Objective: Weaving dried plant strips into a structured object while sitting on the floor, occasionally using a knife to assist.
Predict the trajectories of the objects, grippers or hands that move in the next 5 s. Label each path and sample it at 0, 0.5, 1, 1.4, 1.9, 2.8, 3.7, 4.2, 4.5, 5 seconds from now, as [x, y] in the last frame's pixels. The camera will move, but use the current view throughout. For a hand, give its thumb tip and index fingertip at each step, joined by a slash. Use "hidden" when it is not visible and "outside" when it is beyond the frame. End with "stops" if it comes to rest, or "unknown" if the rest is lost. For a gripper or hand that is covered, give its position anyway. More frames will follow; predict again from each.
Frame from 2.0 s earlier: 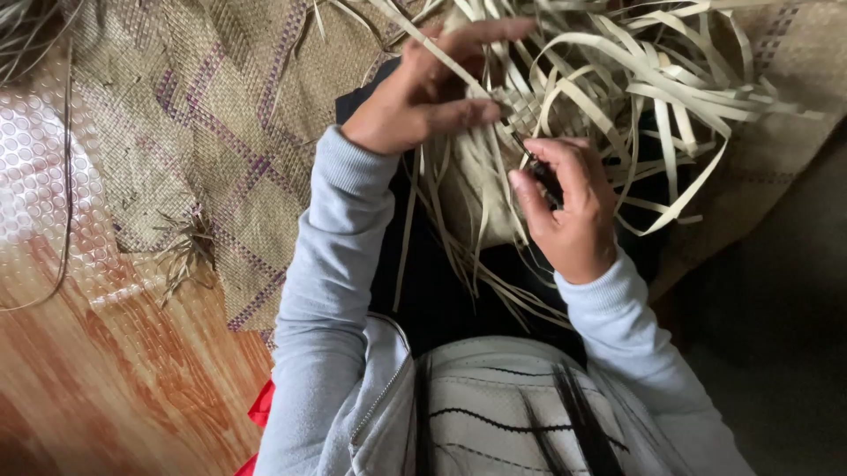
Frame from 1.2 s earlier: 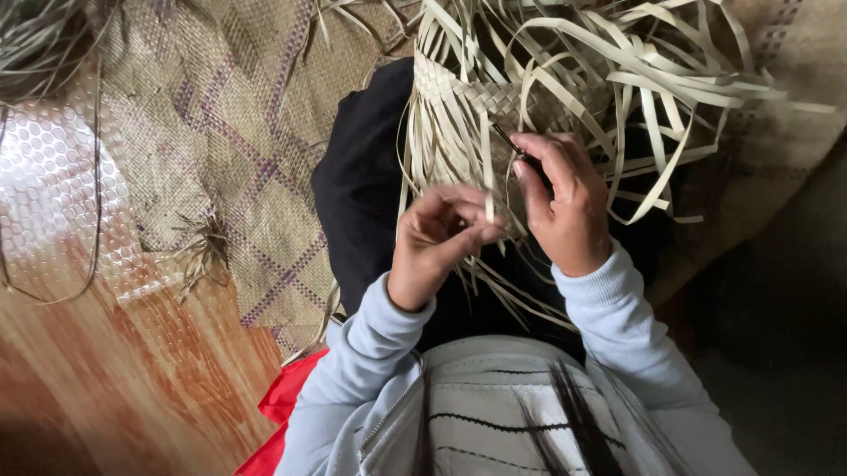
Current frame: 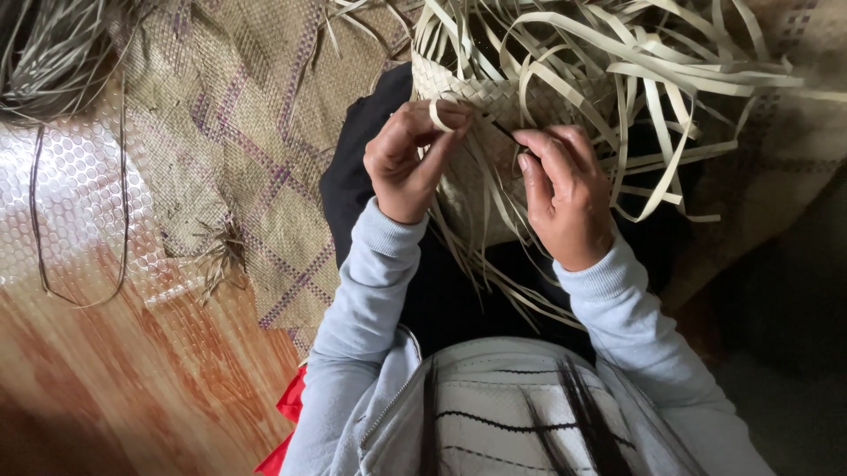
partly woven straw basket: [510, 130] [511, 129] [513, 126] [513, 124] [519, 122] [510, 119] [506, 119] [495, 116] [486, 120] [476, 128]
thin dark weaving tool: [511, 136] [511, 138] [514, 138] [534, 153] [563, 166] [537, 185] [539, 202] [534, 181] [545, 181] [525, 254]
left hand: [464, 134]/[457, 125] [475, 123]/[467, 102] [483, 122]/[478, 104] [492, 103]/[481, 97] [494, 95]/[480, 97] [450, 69]/[457, 66] [442, 35]/[445, 16] [458, 79]/[462, 31] [473, 96]/[467, 44] [476, 86]/[468, 68]
right hand: [524, 158]/[518, 135] [526, 160]/[518, 135] [532, 163]/[522, 137] [552, 178]/[545, 153] [545, 168]/[553, 147] [541, 163]/[535, 166] [561, 189]/[549, 192] [521, 189]/[520, 164] [512, 178]/[516, 178] [489, 253]/[491, 252]

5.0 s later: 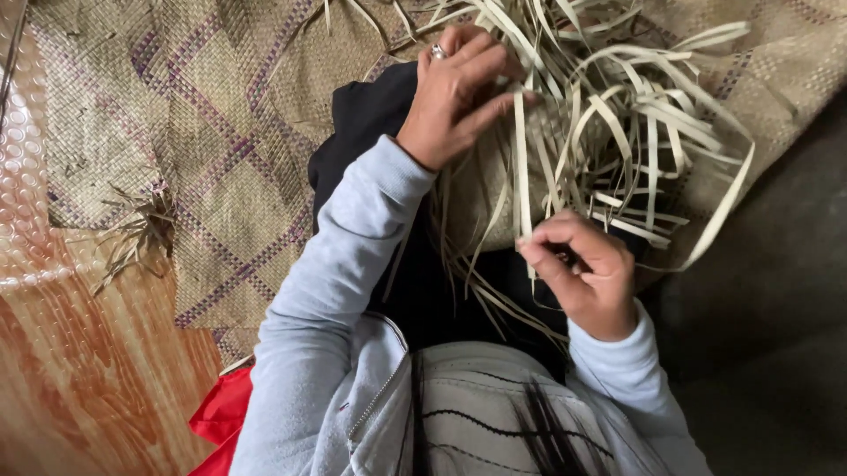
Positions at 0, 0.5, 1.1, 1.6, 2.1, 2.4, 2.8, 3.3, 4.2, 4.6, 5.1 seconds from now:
partly woven straw basket: [529, 135] [526, 125] [504, 137] [515, 151] [542, 127] [545, 127] [544, 117] [540, 125] [535, 125] [518, 139] [517, 152]
thin dark weaving tool: [562, 254] [545, 297] hidden hidden hidden hidden hidden hidden hidden hidden hidden
yellow-handled knife: hidden hidden hidden hidden [714, 265] [809, 293] [608, 242] [602, 261] [548, 289] [547, 279] [764, 292]
short piece of dried plant strip: hidden hidden hidden hidden hidden hidden hidden hidden [604, 369] [600, 355] [507, 300]
left hand: [529, 99]/[520, 82] [518, 144]/[525, 153] [467, 195]/[479, 179] [528, 236]/[530, 237] [533, 245]/[531, 245] [550, 254]/[547, 251] [564, 249]/[561, 243] [569, 250]/[563, 240] [552, 224]/[557, 223] [527, 284]/[524, 283] [352, 270]/[373, 256]
right hand: [524, 251]/[529, 249] [538, 279]/[536, 289] [653, 256]/[652, 253] [589, 218]/[584, 218] [708, 260]/[698, 267] [794, 312]/[827, 282] [617, 256]/[604, 267] [560, 292]/[592, 305] [534, 309]/[555, 334] [535, 326]/[552, 311] [773, 281]/[763, 287]

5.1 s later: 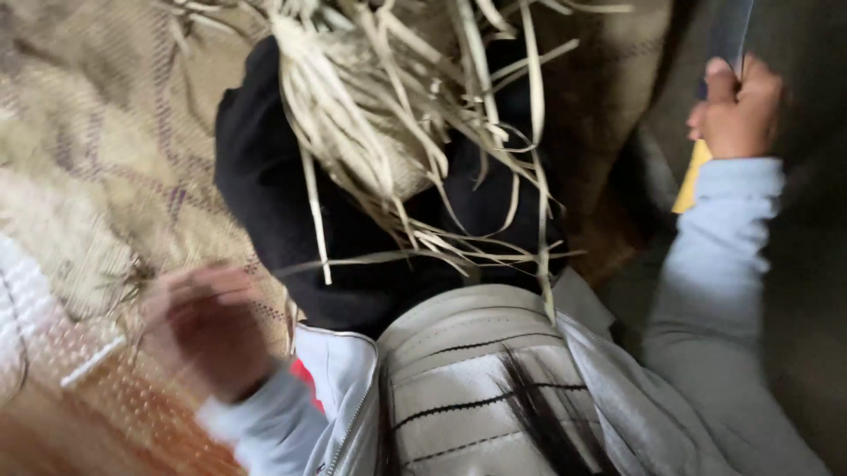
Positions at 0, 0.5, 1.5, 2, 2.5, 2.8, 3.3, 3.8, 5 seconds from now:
partly woven straw basket: [371, 93] [371, 93] [395, 82] [387, 95] [400, 101] [396, 103] [406, 99] [420, 98] [424, 104]
thin dark weaving tool: hidden hidden [403, 137] [400, 155] [412, 163] [418, 168] [394, 150] [363, 108] [350, 119]
yellow-handled knife: [719, 86] [672, 37] [587, 83] stops
short piece of dried plant strip: [337, 262] [294, 298] [184, 389] stops
left hand: [170, 307]/[181, 285] [261, 318]/[266, 308] [326, 170]/[321, 151] [357, 197]/[360, 171] [372, 209]/[371, 198] [377, 208]/[370, 202] [189, 6]/[198, 7] [257, 6]/outside [294, 38]/[290, 28]
right hand: [720, 69]/[713, 82] [660, 56]/[681, 12] [394, 163]/[385, 157] [370, 186]/[379, 164] [394, 198]/[403, 201] [392, 194]/[398, 195] [403, 175]/[374, 148] [392, 143]/[376, 120] [378, 139]/[361, 120]

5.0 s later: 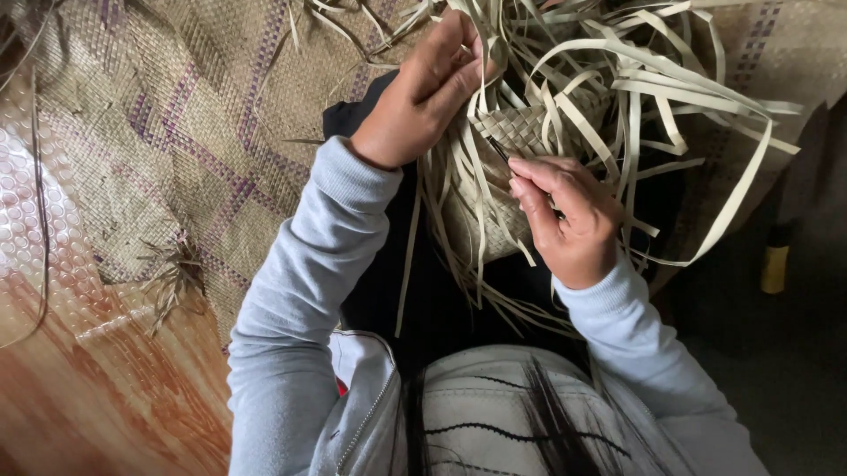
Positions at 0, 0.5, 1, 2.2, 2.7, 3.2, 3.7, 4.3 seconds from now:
thin dark weaving tool: [503, 155] [500, 158] [496, 141] [497, 149] [498, 152] [526, 160] [555, 168] [546, 168]
left hand: [484, 68]/[488, 60] [484, 77]/[484, 53] [414, 90]/[411, 85] [466, 135]/[456, 130] [481, 138]/[461, 137] [482, 117]/[475, 119] [481, 100]/[462, 101] [496, 126]/[481, 119]
right hand: [518, 179]/[517, 161] [512, 182]/[516, 166] [517, 171]/[509, 144] [520, 173]/[503, 151] [531, 179]/[513, 154] [529, 197]/[517, 179] [570, 189]/[566, 166] [559, 188]/[558, 171]

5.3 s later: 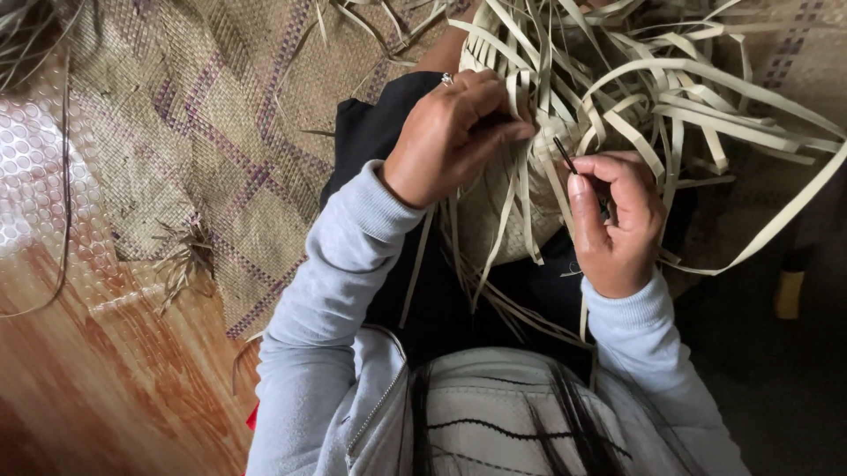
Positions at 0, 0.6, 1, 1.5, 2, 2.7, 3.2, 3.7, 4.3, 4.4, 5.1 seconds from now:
partly woven straw basket: [540, 148] [529, 138] [522, 131] [533, 135] [541, 140] [547, 142] [547, 143] [534, 143] stops
thin dark weaving tool: [568, 159] [541, 146] [528, 163] [540, 215] [552, 233] [572, 214] [551, 242] [540, 174] [532, 166] [530, 165] [528, 175]
left hand: [532, 133]/[502, 126] [518, 89]/[500, 78] [518, 105]/[497, 91] [524, 140]/[507, 42] [523, 135]/[518, 95] [528, 148]/[481, 37] [539, 145]/[517, 78] [522, 143]/[506, 100] [504, 142]/[516, 116] [507, 151]/[515, 124] [508, 157]/[515, 127]
right hand: [574, 179]/[577, 165] [531, 143]/[540, 127] [529, 134]/[522, 137] [546, 186]/[541, 187] [563, 214]/[558, 210] [547, 209]/[555, 194] [524, 242]/[540, 218] [547, 189]/[542, 167] [542, 186]/[532, 169] [542, 186]/[531, 169] [533, 186]/[529, 173]

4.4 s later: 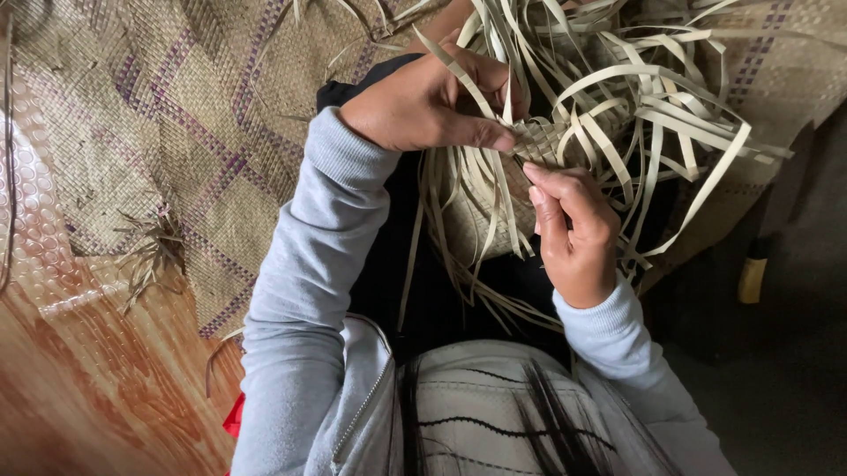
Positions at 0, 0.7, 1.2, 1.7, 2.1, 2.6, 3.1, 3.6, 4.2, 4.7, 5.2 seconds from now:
partly woven straw basket: [532, 145] [530, 147] [522, 146] [519, 139] [520, 136] [514, 136] [514, 138] [518, 138] [520, 138] [523, 138] [528, 140]
thin dark weaving tool: [524, 165] [521, 175] [517, 163] [515, 166] [513, 162] [503, 166] [500, 167] [507, 156] stops
left hand: [503, 151]/[512, 123] [503, 157]/[512, 126] [436, 80]/[421, 17] [480, 213]/[488, 219] [447, 187]/[489, 200] [479, 213]/[464, 209] [487, 220]/[478, 215] [464, 140]/[458, 138] [466, 136]/[459, 138] [469, 139]/[460, 139] [491, 134]/[469, 141]
right hand: [535, 187]/[525, 169] [525, 186]/[522, 173] [519, 178]/[523, 163] [531, 201]/[518, 197] [535, 203]/[509, 205] [500, 219]/[504, 210] [500, 216]/[500, 216] [523, 182]/[512, 157] [529, 176]/[511, 158] stops

